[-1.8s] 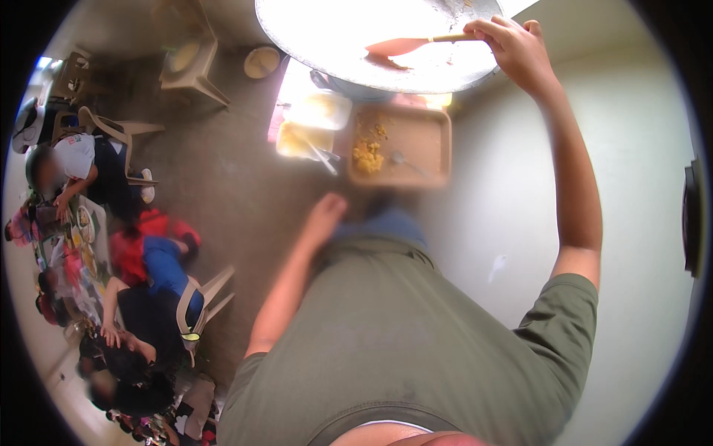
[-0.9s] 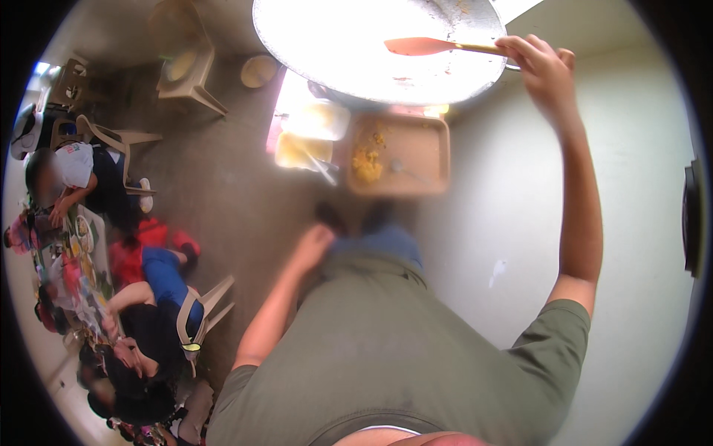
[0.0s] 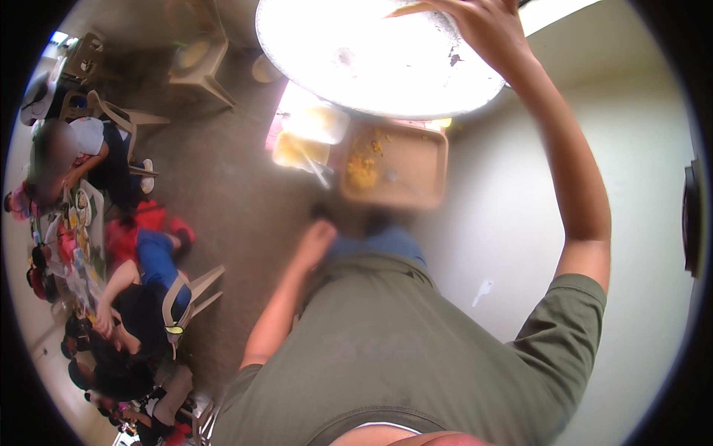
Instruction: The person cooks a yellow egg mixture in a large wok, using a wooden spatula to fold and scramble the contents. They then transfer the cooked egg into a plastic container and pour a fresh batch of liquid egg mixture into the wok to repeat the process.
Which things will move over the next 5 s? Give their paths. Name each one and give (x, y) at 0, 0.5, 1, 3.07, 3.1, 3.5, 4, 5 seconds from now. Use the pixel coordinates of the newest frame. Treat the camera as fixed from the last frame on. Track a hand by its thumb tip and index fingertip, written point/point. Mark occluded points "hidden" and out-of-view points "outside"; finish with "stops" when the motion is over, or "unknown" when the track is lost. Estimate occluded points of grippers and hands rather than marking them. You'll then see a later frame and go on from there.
wooden spatula: (412, 9) (456, 12) (470, 20) (408, 1) (425, 3) (561, 66) (423, 166) (425, 171)
left hand: (333, 230)/(333, 231) (348, 226)/(348, 228) (359, 224)/(360, 225) (377, 222)/(377, 223) (377, 221)/(376, 223) (349, 208)/(342, 216) (305, 192)/(302, 196) (298, 175)/(305, 178)
right hand: (444, 7)/outside (479, 8)/(464, 7) (483, 1)/(471, 3) outside outside (617, 105)/(606, 87) (436, 185)/(439, 184) (326, 172)/(328, 163)

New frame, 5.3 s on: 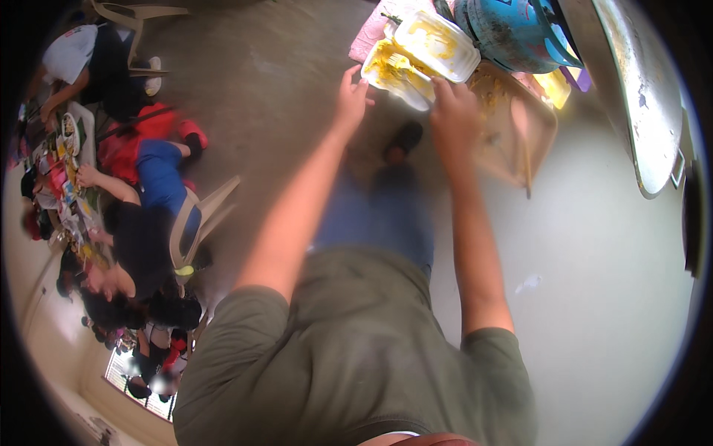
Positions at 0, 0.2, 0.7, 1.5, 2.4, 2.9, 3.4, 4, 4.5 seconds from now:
basting brush with yellow head and clear handle: (417, 72) (409, 71) (408, 85) (405, 77) (420, 87) (596, 208) (625, 143) (638, 82) (643, 48)
left hand: (366, 80)/(362, 70) (367, 79)/(365, 67) (365, 80)/(365, 69) (367, 80)/(368, 69) (360, 82)/(366, 67) (340, 101)/(342, 100) (394, 69)/(387, 65) (422, 179)/(422, 174) (492, 212)/(489, 206)
right hand: (442, 100)/(439, 89) (422, 86)/(416, 73) (423, 105)/(419, 93) (414, 95)/(412, 86) (436, 98)/(429, 97) (603, 290)/(601, 270) unknown

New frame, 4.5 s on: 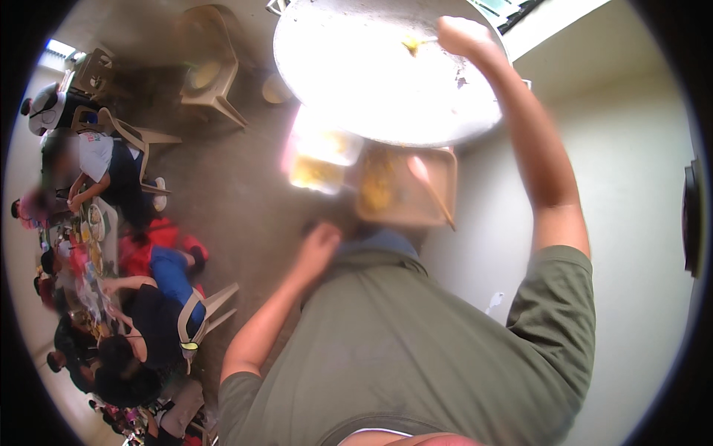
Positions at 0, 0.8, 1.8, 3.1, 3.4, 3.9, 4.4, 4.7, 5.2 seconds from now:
basting brush with yellow head and clear handle: (427, 41) (425, 63) (428, 44) (435, 35) (396, 21) (362, 24) (345, 98) (296, 182) (294, 181)
left hand: (336, 236)/(337, 234) (335, 227)/(335, 224) (339, 228)/(340, 225) (346, 220)/(347, 218) (331, 222)/(332, 220) (289, 220)/(292, 219) (272, 215)/(275, 214) (275, 187)/(278, 182) (277, 177)/(282, 173)
right hand: (446, 41)/(445, 42) (438, 40)/(433, 43) (423, 27)/(425, 30) (439, 22)/(430, 19) (416, 16)/(410, 20) (378, 23)/(379, 23) (371, 136)/(371, 117) (310, 191)/(313, 189) (299, 187)/(300, 184)

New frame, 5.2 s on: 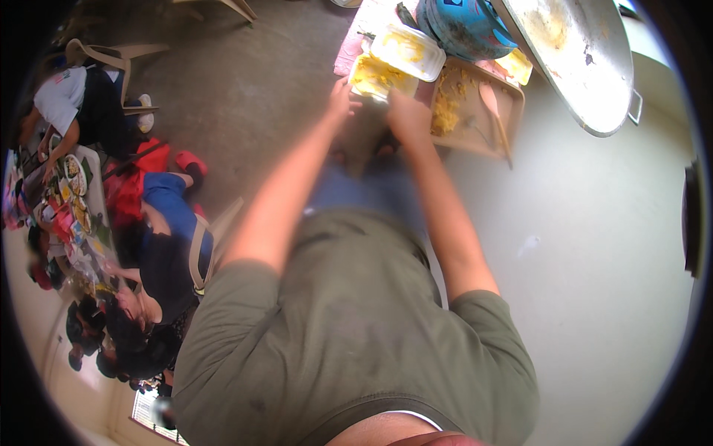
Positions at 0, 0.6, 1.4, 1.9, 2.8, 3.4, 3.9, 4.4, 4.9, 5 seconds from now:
basting brush with yellow head and clear handle: (387, 96) (389, 89) (389, 91) (395, 91) (633, 120) (654, 118) (660, 112) (666, 89) (605, 11) (607, 5)
left hand: (350, 84)/(352, 78) (357, 79)/(363, 78) (358, 80)/(362, 82) (356, 83)/(355, 83) (365, 129)/(369, 119) (449, 151)/(449, 141) (466, 166)/(462, 154) (440, 175)/(441, 165) (446, 175)/(450, 167) (457, 183)/(460, 174)
right hand: (394, 105)/(394, 101) (399, 93)/(402, 96) (397, 94)/(404, 96) (406, 99)/(406, 100) (651, 181)/(648, 163) (665, 156)/(659, 143) (666, 140)/(666, 120) (680, 133)/(678, 114) (628, 29)/(621, 21) (628, 23)/(620, 16)

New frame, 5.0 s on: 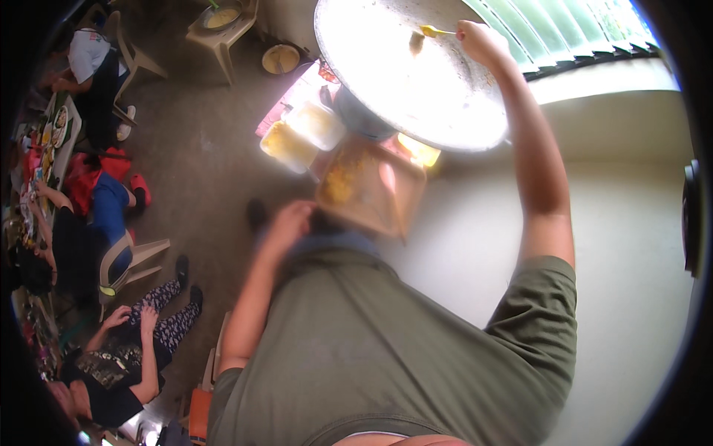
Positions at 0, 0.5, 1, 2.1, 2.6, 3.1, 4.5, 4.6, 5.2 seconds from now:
basting brush with yellow head and clear handle: (443, 32) (438, 67) (322, 173) (369, 187) (402, 121) (428, 173) (439, 133) (441, 132) (440, 159)
left hand: (307, 209)/(316, 207) (306, 273)/(314, 269) (274, 343)/(281, 339) (291, 290)/(297, 288) (318, 271)/(322, 269) (340, 261)/(343, 260) (353, 270)/(356, 269) (353, 271)/(355, 269) (294, 260)/(299, 259)
right hand: (465, 37)/(461, 37) (461, 79)/(454, 71) (339, 227)/(330, 217) (367, 193)/(373, 193) (415, 140)/(418, 140) (430, 173)/(432, 171) (450, 154)/(451, 155) (450, 152)/(451, 153) (459, 154)/(452, 154)

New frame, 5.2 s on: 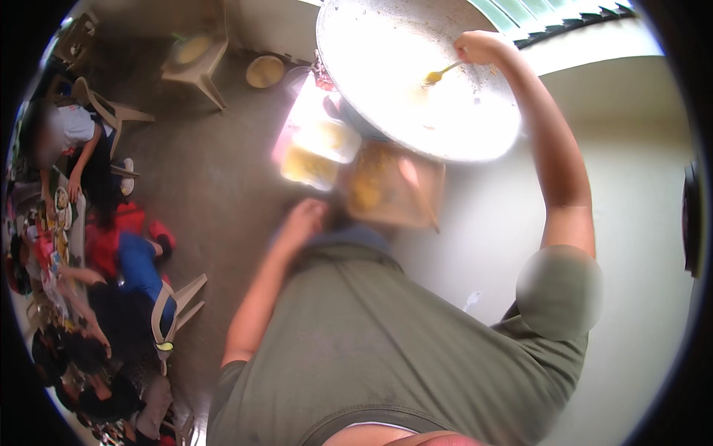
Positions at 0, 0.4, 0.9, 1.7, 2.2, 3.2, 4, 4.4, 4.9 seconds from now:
basting brush with yellow head and clear handle: (449, 69) (460, 34) (461, 32) (441, 67) (466, 48) (417, 189) stops
purple plastic container of egg mixture: hidden hidden hidden hidden hidden (497, 114) (475, 94) (484, 95) (522, 141)
left hand: (321, 209)/(326, 208) (301, 183)/(307, 185) (289, 187)/(296, 189) (296, 208)/(303, 208) (357, 247)/(360, 244) (434, 254)/(431, 253) (439, 247)/(435, 247) (441, 243)/(437, 243) (417, 231)/(415, 231)
right hand: (469, 51)/(461, 53) (472, 35)/(467, 36) (474, 24)/(472, 27) (452, 46)/(450, 46) (472, 38)/(473, 36) (457, 211)/(455, 210) (483, 100)/(483, 105) (491, 102)/(491, 101) (530, 154)/(525, 151)

